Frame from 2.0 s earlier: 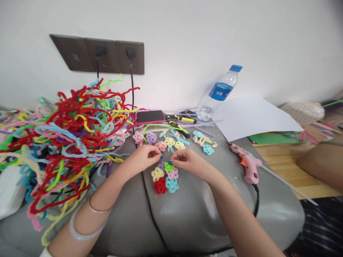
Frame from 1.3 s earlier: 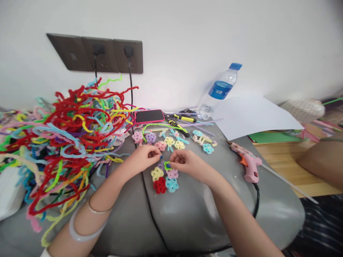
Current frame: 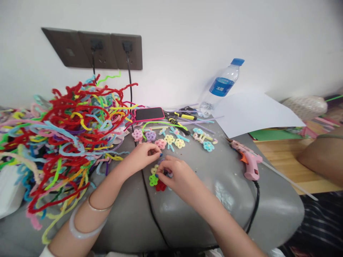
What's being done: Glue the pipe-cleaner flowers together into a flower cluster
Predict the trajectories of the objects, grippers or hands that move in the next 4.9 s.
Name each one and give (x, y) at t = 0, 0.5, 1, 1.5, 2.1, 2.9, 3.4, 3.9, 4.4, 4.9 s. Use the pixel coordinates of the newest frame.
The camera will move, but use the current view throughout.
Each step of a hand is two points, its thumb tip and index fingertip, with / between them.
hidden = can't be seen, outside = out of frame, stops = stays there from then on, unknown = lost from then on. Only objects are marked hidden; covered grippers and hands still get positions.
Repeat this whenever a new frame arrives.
green pipe-cleaner flower: (153, 180) (153, 180) (154, 181) (152, 173) (160, 165) (160, 163) (175, 178) (179, 177) (172, 162) (162, 149)
pink hot glue gun: (249, 157) (249, 157) (249, 157) (249, 157) (249, 157) (249, 157) (249, 157) (249, 157) (250, 156) (281, 168)
left hand: (160, 155)/(160, 158) (160, 151)/(160, 154) (147, 176)/(147, 178) (149, 171)/(146, 176) (158, 161)/(154, 167) (157, 162)/(153, 167) (169, 172)/(167, 177) (174, 170)/(168, 179) (163, 159)/(160, 164) (154, 148)/(152, 150)
right hand: (160, 173)/(159, 179) (188, 157)/(199, 170) (194, 170)/(206, 183) (194, 173)/(207, 185) (193, 172)/(205, 184) (192, 173)/(205, 185) (192, 173)/(205, 184) (198, 173)/(211, 186) (246, 169)/(251, 179) (263, 185)/(260, 184)

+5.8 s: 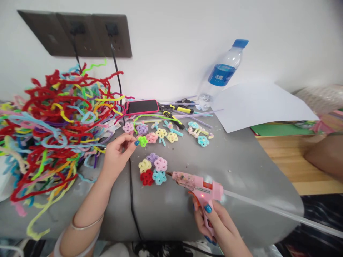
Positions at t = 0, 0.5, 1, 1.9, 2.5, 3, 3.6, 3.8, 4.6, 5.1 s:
green pipe-cleaner flower: (143, 141) (143, 142) (143, 142) (143, 142) (158, 161) (167, 170) (148, 164) (151, 164) (189, 200) (171, 172)
pink hot glue gun: (202, 189) (201, 189) (202, 190) (222, 180) (261, 159) (260, 163) (257, 164) (256, 164) (253, 161) (253, 161)
left hand: (136, 142)/(135, 145) (136, 143)/(136, 145) (136, 142)/(136, 145) (137, 143)/(136, 145) (150, 160)/(150, 164) (159, 167)/(158, 172) (158, 172)/(151, 177) (158, 173)/(152, 178) (201, 208)/(191, 217) (168, 192)/(163, 210)
right hand: (203, 200)/(194, 214) (201, 200)/(197, 218) (202, 202)/(201, 226) (225, 189)/(204, 198) (264, 155)/(251, 169) (253, 172)/(255, 181) (255, 175)/(262, 180) unknown

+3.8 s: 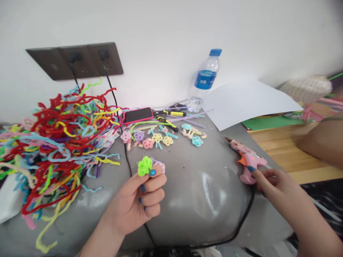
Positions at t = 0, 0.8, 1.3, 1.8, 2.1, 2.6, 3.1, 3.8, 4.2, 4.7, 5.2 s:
green pipe-cleaner flower: (145, 166) (183, 197) (168, 174) (168, 174) (180, 175) (204, 166) (178, 189) (172, 182) (170, 179) stops
left hand: (150, 173)/(147, 179) (192, 202)/(185, 213) (165, 193)/(163, 211) (143, 192)/(140, 206) (137, 189)/(136, 201) (137, 186)/(137, 197) (161, 189)/(166, 189) (160, 182)/(163, 188) (159, 180)/(162, 186) (159, 179)/(163, 184) (161, 176)/(165, 182)

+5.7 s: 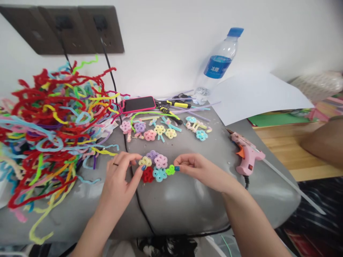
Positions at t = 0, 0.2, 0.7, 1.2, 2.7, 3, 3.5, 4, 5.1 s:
green pipe-cleaner flower: (170, 170) (167, 170) (164, 171) (163, 171) stops
left hand: (138, 165)/(142, 161) (132, 171)/(134, 166) (141, 179)/(137, 171) (141, 179)/(138, 172) (141, 179)/(138, 172) (141, 179)/(136, 167) (142, 181)/(141, 165) (143, 185)/(145, 166) (143, 185)/(146, 166)
right hand: (175, 167)/(176, 171) (171, 168)/(172, 172) (168, 168)/(170, 171) (171, 169)/(168, 172) (170, 169)/(167, 172) (171, 169)/(168, 172) (170, 170)/(167, 172) stops

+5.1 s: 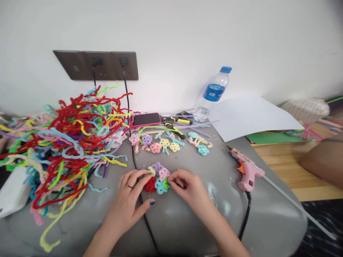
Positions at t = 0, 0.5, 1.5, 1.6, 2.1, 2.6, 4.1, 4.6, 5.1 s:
right hand: (173, 182)/(170, 183) (172, 181)/(170, 183) (173, 181)/(170, 184) (172, 182)/(170, 184) (172, 182)/(170, 184) (172, 182)/(169, 184) (189, 167)/(184, 183) (185, 167)/(184, 183) (182, 172)/(186, 183)

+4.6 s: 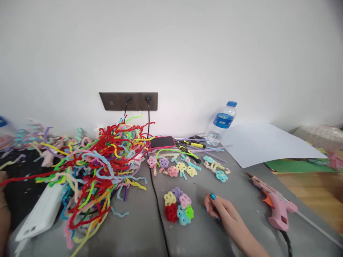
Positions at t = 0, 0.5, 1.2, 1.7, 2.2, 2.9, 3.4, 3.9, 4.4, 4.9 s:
right hand: (210, 194)/(208, 213) (205, 200)/(210, 213) (207, 205)/(208, 215) (208, 204)/(208, 215) (208, 202)/(208, 215) (208, 205)/(208, 216) (208, 204)/(208, 217) (208, 205)/(208, 218) (208, 207)/(208, 218) (189, 173)/(184, 177)

